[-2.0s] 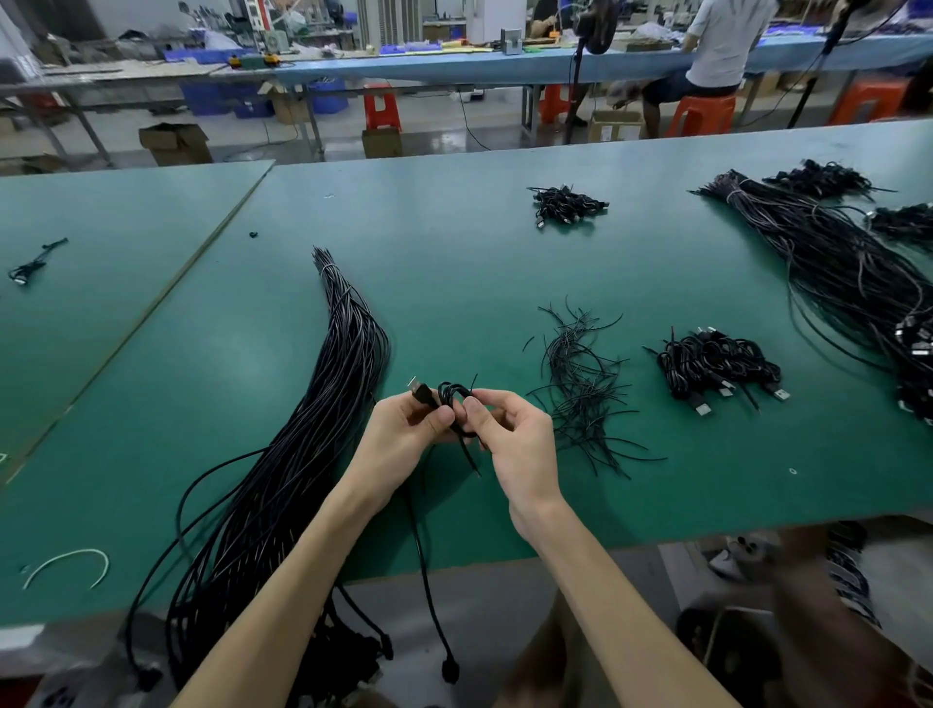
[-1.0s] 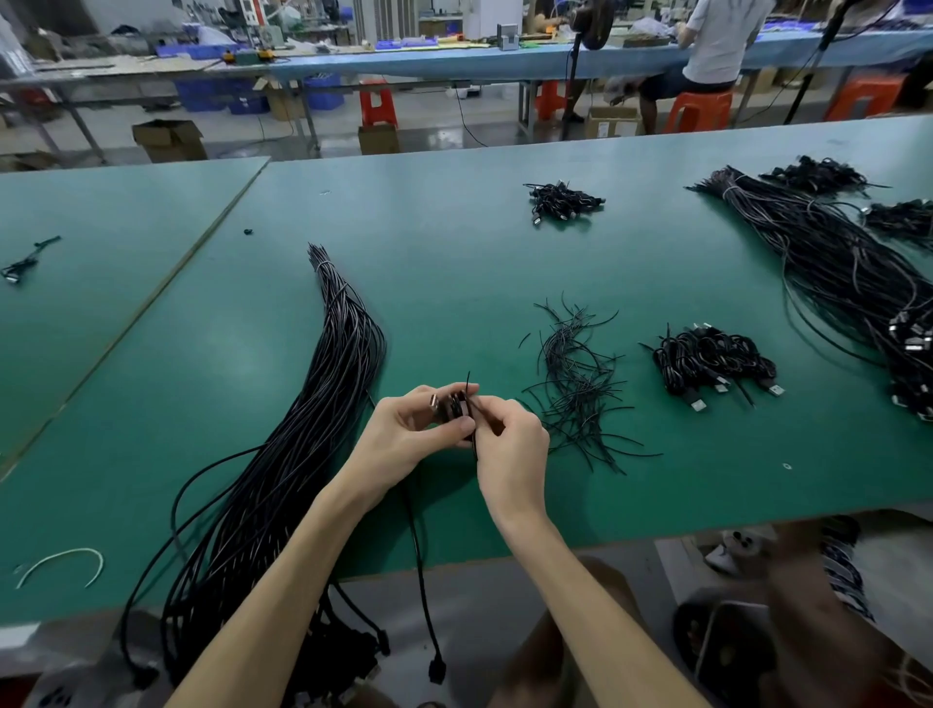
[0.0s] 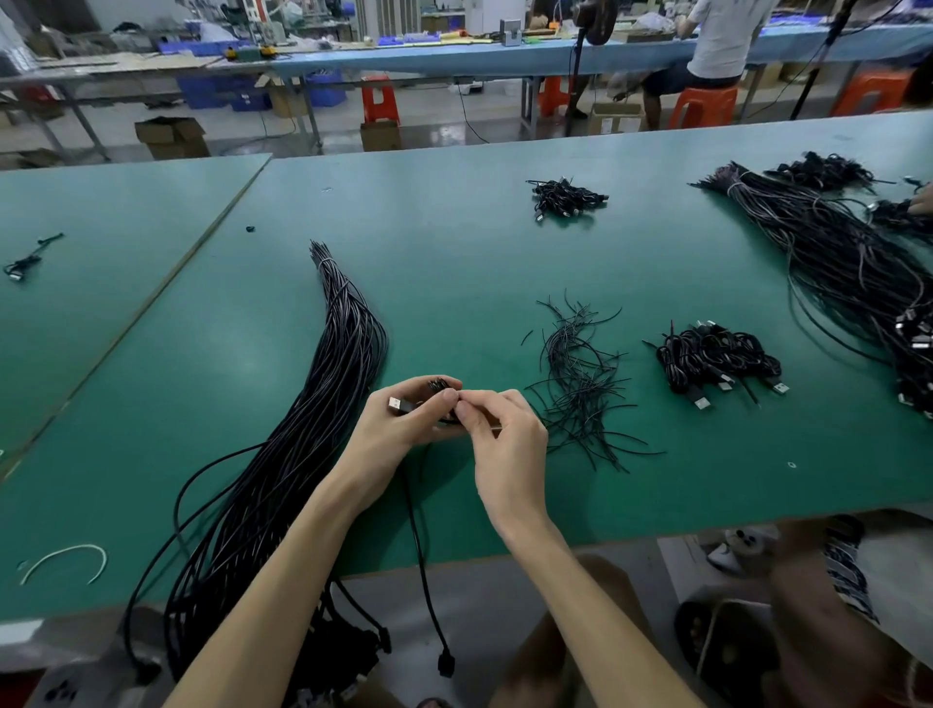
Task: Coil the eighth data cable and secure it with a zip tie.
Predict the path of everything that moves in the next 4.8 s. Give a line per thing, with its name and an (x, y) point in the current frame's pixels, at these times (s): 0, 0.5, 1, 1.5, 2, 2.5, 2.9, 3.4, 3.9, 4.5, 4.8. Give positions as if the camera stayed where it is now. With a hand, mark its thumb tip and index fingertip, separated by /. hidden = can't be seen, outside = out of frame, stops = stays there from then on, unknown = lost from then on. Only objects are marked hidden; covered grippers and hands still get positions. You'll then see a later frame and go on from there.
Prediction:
black USB data cable: (434, 404) (432, 404) (430, 404) (425, 399) (434, 400) (440, 405) (444, 401) (451, 408) (454, 413) (442, 392) (431, 380)
thin black zip tie: (480, 383) (483, 385) (485, 387) hidden hidden hidden (478, 435) stops
left hand: (452, 393)/(461, 389) (448, 394)/(455, 397) (436, 378)/(444, 387) (424, 372)/(436, 382) (428, 375)/(448, 379) (441, 384)/(451, 381) (442, 417)/(455, 375) (442, 415)/(444, 398) (427, 423)/(438, 436) (425, 393)/(429, 421) (423, 381)/(426, 413)
right hand: (465, 399)/(458, 391) (457, 409)/(448, 402) (493, 395)/(489, 385) (499, 407)/(487, 387) (456, 395)/(465, 380) (455, 412)/(460, 399) (461, 409)/(464, 400) (460, 411)/(461, 402) (460, 411)/(462, 401) (508, 387)/(503, 380) (476, 427)/(500, 420)

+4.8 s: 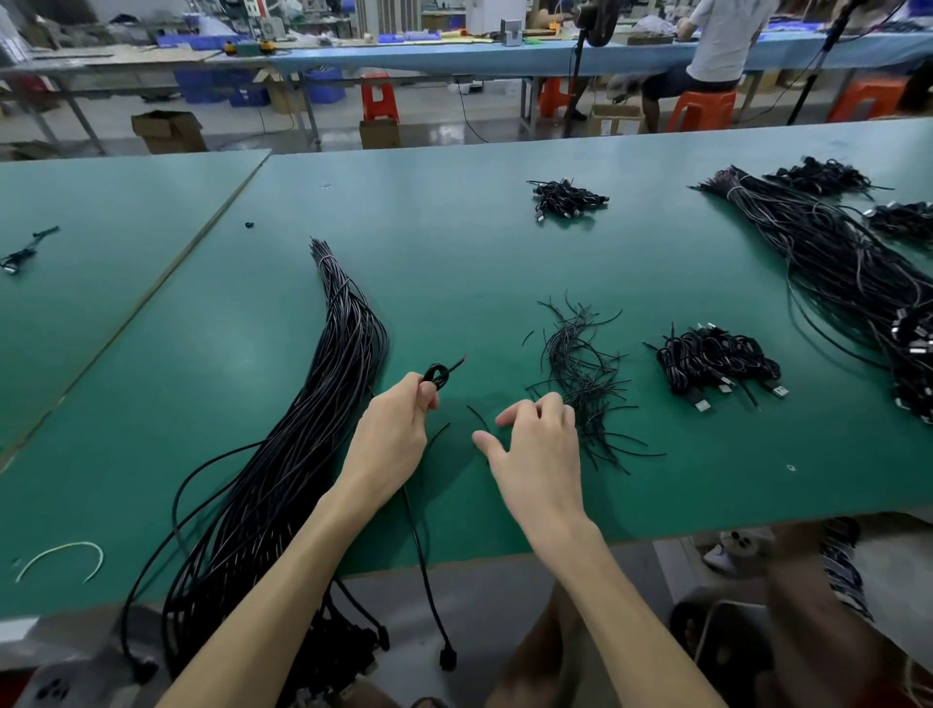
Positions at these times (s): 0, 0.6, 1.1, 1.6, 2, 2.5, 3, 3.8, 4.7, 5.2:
black USB data cable: (434, 378) (435, 377) (451, 386) (449, 389) (434, 382) (437, 388) (418, 395) (423, 402) (446, 392) (450, 391)
thin black zip tie: (481, 420) (480, 396) (423, 379) (408, 388) (403, 380) (409, 379) hidden hidden hidden hidden
left hand: (426, 379)/(429, 411) (425, 380)/(435, 414) (443, 390)/(436, 426) (433, 378)/(436, 422) (421, 371)/(421, 413) (420, 370)/(415, 419) (409, 364)/(411, 418) (416, 363)/(429, 423) (430, 377)/(453, 390) (440, 386)/(466, 387)
right hand: (478, 426)/(503, 419) (500, 395)/(498, 406) (454, 388)/(468, 388) (444, 397)/(454, 391) (440, 406)/(437, 397) (443, 409)/(442, 419) (429, 411)/(437, 418) (425, 415)/(431, 419) (442, 409)/(455, 410) (440, 404)/(452, 400)

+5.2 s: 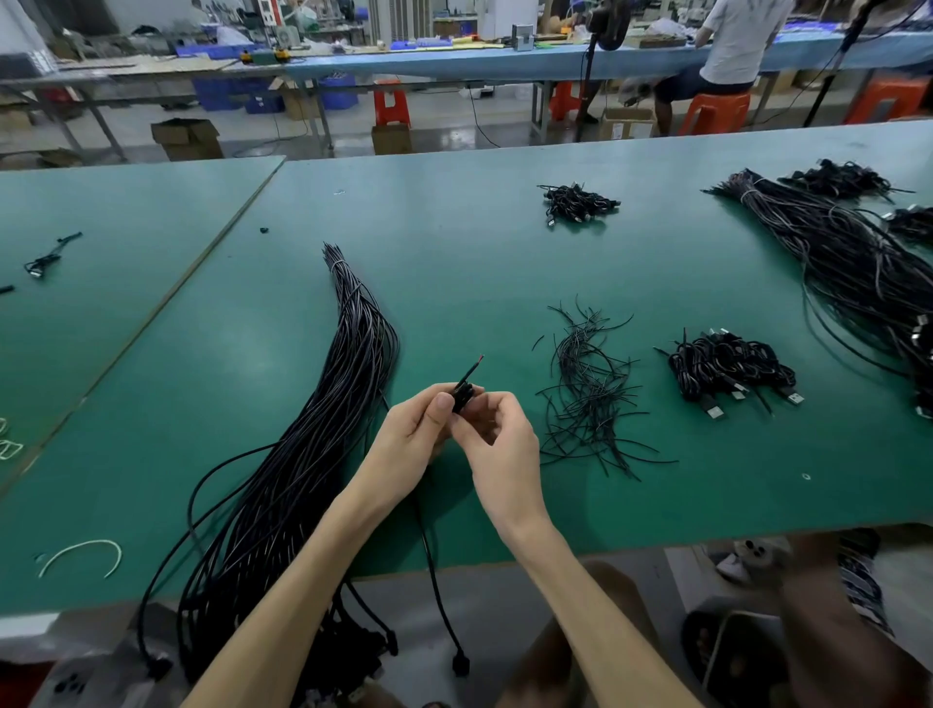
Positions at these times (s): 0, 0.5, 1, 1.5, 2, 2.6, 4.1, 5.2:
black USB data cable: (459, 397) (460, 394) (460, 398) (467, 401) (466, 399) (462, 401) (442, 414) (411, 440)
left hand: (449, 393)/(475, 393) (448, 392)/(449, 401) (445, 402)/(446, 409) (458, 417)/(464, 381) (457, 418)/(453, 404) (440, 435)/(444, 424) (442, 396)/(441, 420) (441, 398)/(438, 386)
right hand: (449, 410)/(461, 406) (465, 407)/(457, 393) (469, 404)/(460, 424) (476, 407)/(465, 433) (471, 405)/(463, 432) (458, 403)/(453, 436) (442, 429)/(442, 443) (439, 434)/(441, 447)

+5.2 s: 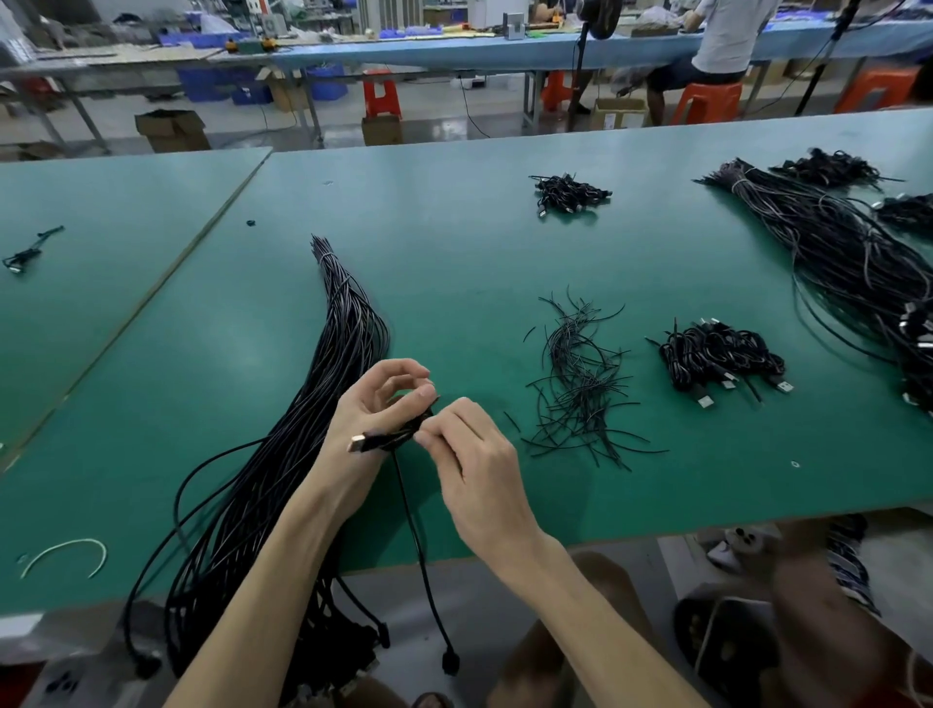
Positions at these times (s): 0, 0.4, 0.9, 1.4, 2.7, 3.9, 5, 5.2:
black USB data cable: (401, 432) (473, 381) (463, 399) (451, 411) (474, 395) (458, 406) (418, 435) (422, 437)
left hand: (430, 390)/(428, 378) (457, 409)/(468, 415) (424, 381)/(457, 381) (406, 364)/(460, 385) (422, 376)/(459, 405) (441, 407)/(456, 395) (432, 380)/(408, 444) (433, 384)/(423, 435)
right hand: (429, 426)/(431, 439) (485, 393)/(475, 411) (474, 404)/(463, 419) (471, 402)/(463, 420) (492, 392)/(476, 412) (481, 397)/(475, 421) (451, 415)/(449, 433) (455, 413)/(451, 433)

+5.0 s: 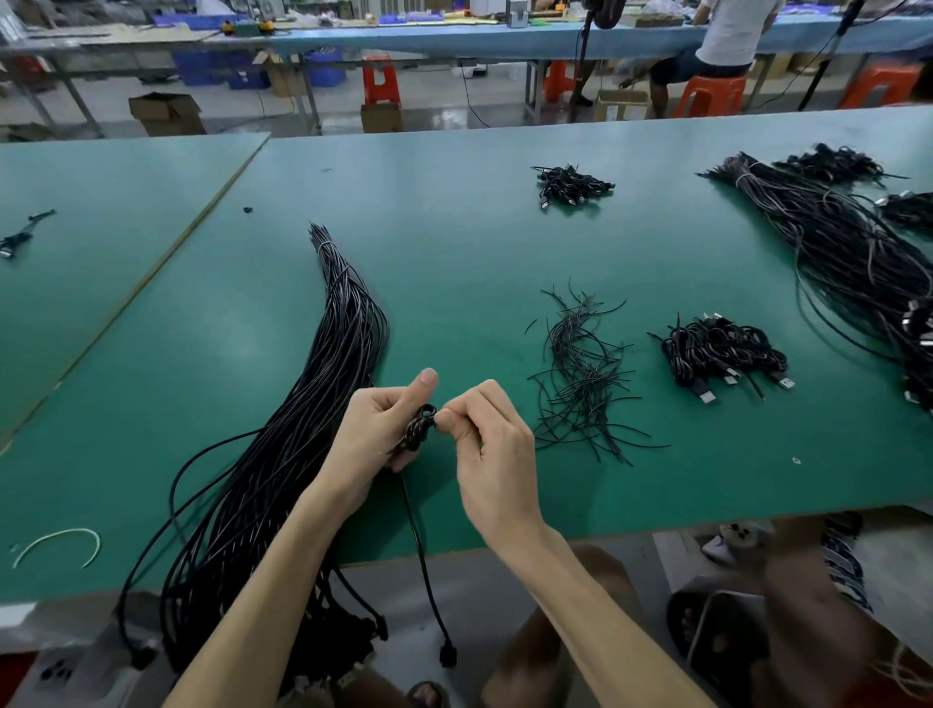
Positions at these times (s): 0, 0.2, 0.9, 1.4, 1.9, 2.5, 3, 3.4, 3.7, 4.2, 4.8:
black USB data cable: (418, 428) (423, 430) (447, 407) (451, 404) (453, 408) (440, 405) (429, 393) (414, 393) (411, 372) (427, 387) (430, 400)
left hand: (433, 372)/(408, 436) (434, 376)/(424, 428) (446, 410)/(455, 403) (449, 407)/(458, 387) (446, 412)/(459, 385) (446, 410)/(452, 396) (430, 386)/(445, 383) (415, 380)/(430, 385) (412, 368)/(425, 362) (432, 381)/(437, 372) (432, 393)/(438, 383)
right hand: (452, 407)/(450, 426) (457, 406)/(452, 426) (463, 395)/(465, 419) (463, 394)/(470, 414) (458, 402)/(474, 406) (447, 399)/(466, 404) (461, 389)/(463, 404) (450, 397)/(453, 414) (442, 394)/(450, 387) (433, 408)/(430, 407) (422, 420)/(447, 434)

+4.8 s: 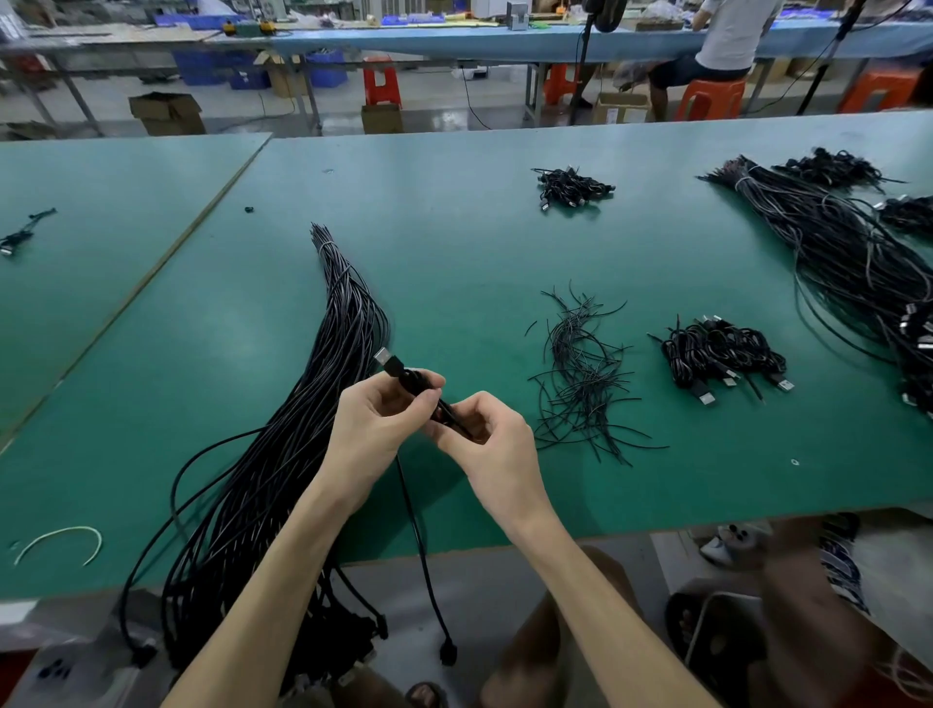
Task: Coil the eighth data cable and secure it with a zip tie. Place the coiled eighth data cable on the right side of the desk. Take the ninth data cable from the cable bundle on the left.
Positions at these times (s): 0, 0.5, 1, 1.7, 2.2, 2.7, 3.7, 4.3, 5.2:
black USB data cable: (432, 400) (433, 391) (432, 386) (598, 364) (661, 357) (673, 359) stops
black USB data cable: hidden hidden hidden hidden hidden hidden (338, 339) (422, 420) (466, 392)
left hand: (433, 393)/(440, 383) (440, 383)/(440, 402) (438, 385)/(438, 400) (613, 340)/(581, 366) (632, 358)/(643, 359) (541, 316)/(557, 310) (354, 348)/(334, 350) (472, 391)/(450, 402) (520, 357)/(508, 368)
right hand: (423, 419)/(448, 434) (436, 414)/(453, 423) (429, 416)/(448, 421) (451, 438)/(461, 443) (434, 436)/(440, 429) (434, 430)/(439, 426) (389, 461)/(410, 443) (446, 428)/(424, 439) (430, 408)/(425, 420)

